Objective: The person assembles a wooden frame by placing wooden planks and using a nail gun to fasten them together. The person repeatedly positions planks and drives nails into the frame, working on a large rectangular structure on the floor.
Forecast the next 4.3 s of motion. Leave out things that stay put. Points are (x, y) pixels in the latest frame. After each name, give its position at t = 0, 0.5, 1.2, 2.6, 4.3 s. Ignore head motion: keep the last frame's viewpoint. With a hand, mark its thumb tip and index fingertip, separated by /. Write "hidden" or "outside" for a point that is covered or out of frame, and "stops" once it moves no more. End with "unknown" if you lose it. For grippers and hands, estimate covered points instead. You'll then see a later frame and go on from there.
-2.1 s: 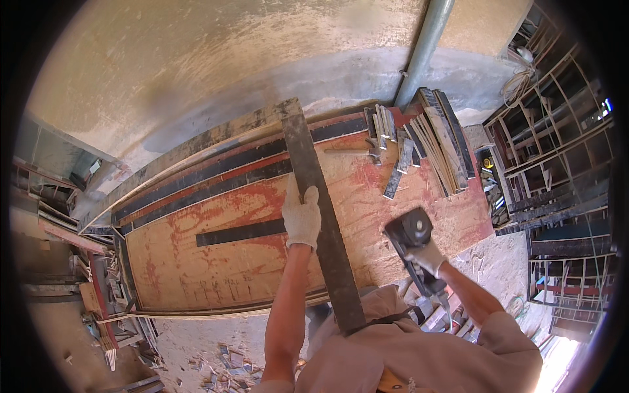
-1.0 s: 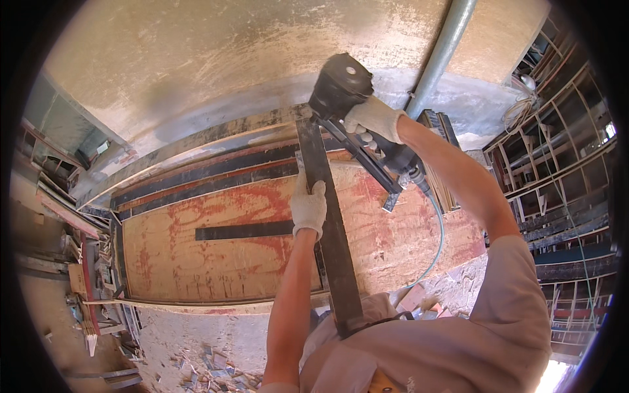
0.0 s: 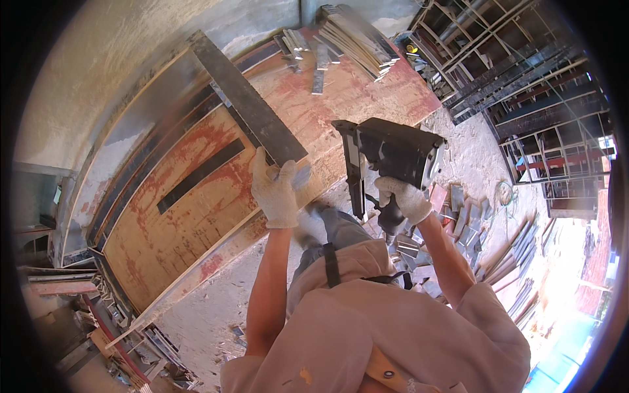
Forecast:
black pneumatic nail gun: (391, 157) (391, 190) (353, 221) (336, 222) (230, 11)
long dark wooden plank: (251, 103) (253, 106) (261, 120) (267, 114) (246, 93)
left hand: (290, 162)/(262, 147) (287, 161)/(270, 144) (266, 131)/(294, 137) (258, 126)/(293, 134) (232, 58)/(232, 66)
right hand: (378, 183)/(384, 193) (373, 211)/(375, 216) (336, 232)/(338, 235) (322, 230)/(325, 236) (236, 27)/(241, 26)

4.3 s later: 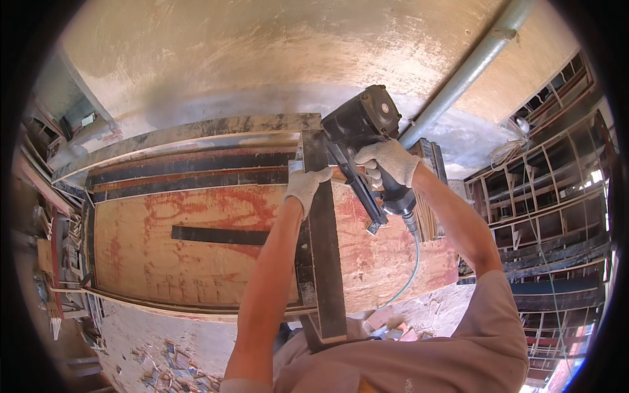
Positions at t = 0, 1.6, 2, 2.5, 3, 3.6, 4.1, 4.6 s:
black pneumatic nail gun: (364, 136) (419, 217) (407, 343) (365, 336) (290, 348) (209, 343) (161, 356) (92, 340)
long dark wooden plank: (227, 234) (227, 234) (226, 238) (148, 227) (120, 296) (111, 271) stops
left hand: (327, 169)/(321, 171) (281, 232)/(275, 224) (233, 243)/(230, 226) (141, 214)/(149, 212) (105, 277)/(106, 277) (114, 281)/(118, 280) (54, 217)/(51, 201) (70, 188)/(73, 167)
right hand: (358, 161)/(363, 164) (414, 232)/(414, 235) (388, 339)/(387, 341) (359, 341)/(360, 343) (298, 363)/(300, 365) (208, 357)/(212, 361) (154, 363)/(156, 361) (90, 340)/(90, 342)

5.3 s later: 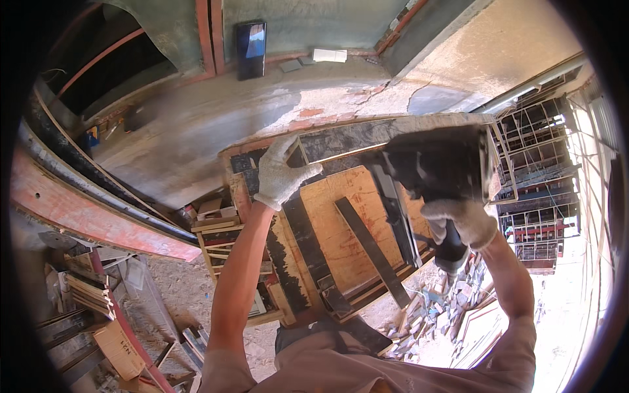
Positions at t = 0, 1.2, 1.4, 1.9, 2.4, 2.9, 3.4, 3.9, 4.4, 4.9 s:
black pneumatic nail gun: (432, 177) (384, 121) (382, 121) (389, 124) (382, 128) (387, 130) (375, 140) (367, 130) (382, 166) (372, 184)
short gray wood piece: hidden hidden hidden hidden hidden hidden hidden hidden (314, 254) (343, 188)
left hand: (318, 167)/(300, 134) (326, 171)/(308, 136) (325, 170)/(306, 141) (316, 172)/(301, 139) (316, 171)/(301, 141) (272, 268)/(266, 263) (237, 276)/(226, 286) (262, 258)/(250, 268) (297, 271)/(296, 266) (295, 195)/(296, 196)
right hand: (430, 224)/(422, 216) (386, 156)/(377, 152) (401, 148)/(386, 151) (391, 165)/(381, 161) (388, 169)/(383, 170) (394, 161)/(385, 159) (378, 168)/(383, 163) (373, 159)/(372, 161) (380, 190)/(376, 195) (372, 199)/(378, 202)

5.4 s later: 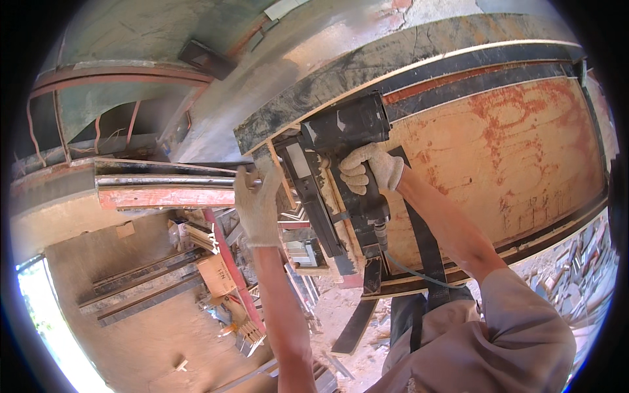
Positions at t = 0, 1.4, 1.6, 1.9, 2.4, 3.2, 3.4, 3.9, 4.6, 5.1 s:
black pneumatic nail gun: (342, 138) (351, 144) (363, 153) (301, 104) (243, 112) (426, 170) (506, 257) (508, 300) (465, 309) (464, 309)
long dark wooden plank: (423, 231) (423, 231) (423, 231) (423, 231) (423, 231) (423, 231) (418, 215) (381, 290) (311, 290) (304, 286)
left hand: (273, 169)/(248, 167) (257, 145)/(254, 150) (244, 153)/(259, 150) (260, 126)/(290, 125) (260, 125)/(295, 132) (356, 190)/(368, 197) (433, 231)/(420, 229) (375, 265)/(397, 254) (325, 282)/(312, 258) (324, 291)/(314, 269)
right hand: (344, 161)/(357, 168) (353, 159)/(336, 167) (358, 185)/(356, 192) (321, 161)/(333, 168) (271, 152)/(278, 150) (424, 223)/(428, 225) (487, 276)/(488, 268) (495, 314)/(496, 318) (454, 322)/(456, 323) (452, 325)/(455, 323)

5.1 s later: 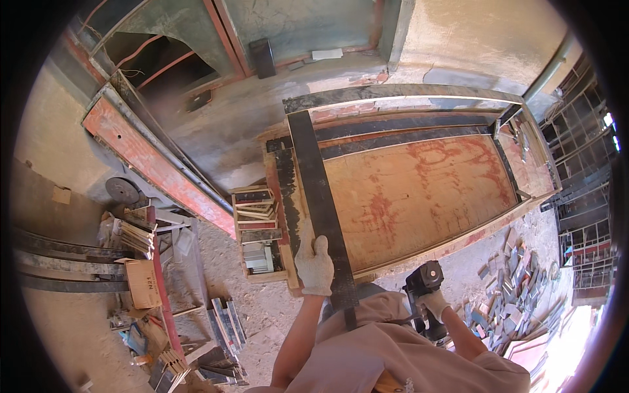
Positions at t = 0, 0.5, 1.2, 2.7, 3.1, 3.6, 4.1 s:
black pneumatic nail gun: (424, 284) (425, 262) (425, 230) (344, 81) (450, 226) (409, 333) (398, 332)
long dark wooden plank: (321, 206) (318, 194) (314, 193) (316, 204) (328, 247) (332, 276) (331, 259)
left hand: (320, 238)/(308, 221) (319, 242)/(304, 223) (320, 243)/(308, 226) (322, 238)/(308, 221) (338, 270)/(350, 257) (324, 263)/(344, 250) (336, 273)/(315, 251)
right hand: (417, 303)/(420, 300) (421, 281)/(424, 280) (424, 252)/(425, 246) (351, 111)/(357, 109) (426, 248)/(426, 261) (387, 346)/(388, 349) (380, 342)/(382, 342)

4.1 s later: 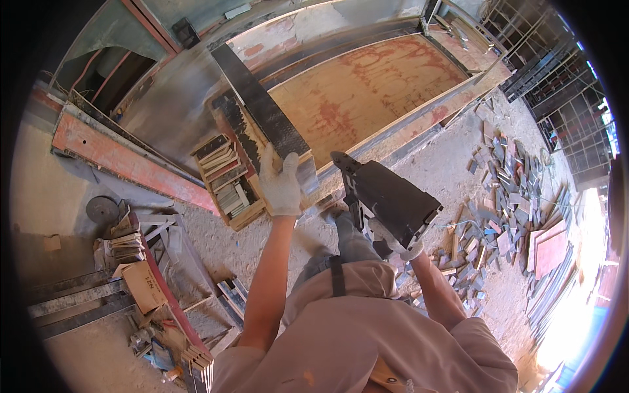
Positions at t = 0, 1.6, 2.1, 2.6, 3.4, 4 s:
black pneumatic nail gun: (390, 201) (351, 221) (350, 223) (345, 224) (380, 210) (374, 218)
left hand: (294, 156)/(268, 145) (271, 127)/(302, 139) (270, 127)/(301, 138) (268, 127)/(301, 138) (290, 152)/(291, 146) (291, 148)/(292, 143)
right hand: (375, 221)/(379, 221) (332, 236)/(331, 223) (329, 235)/(326, 219) (327, 237)/(321, 218) (359, 228)/(356, 203) (358, 228)/(355, 205)

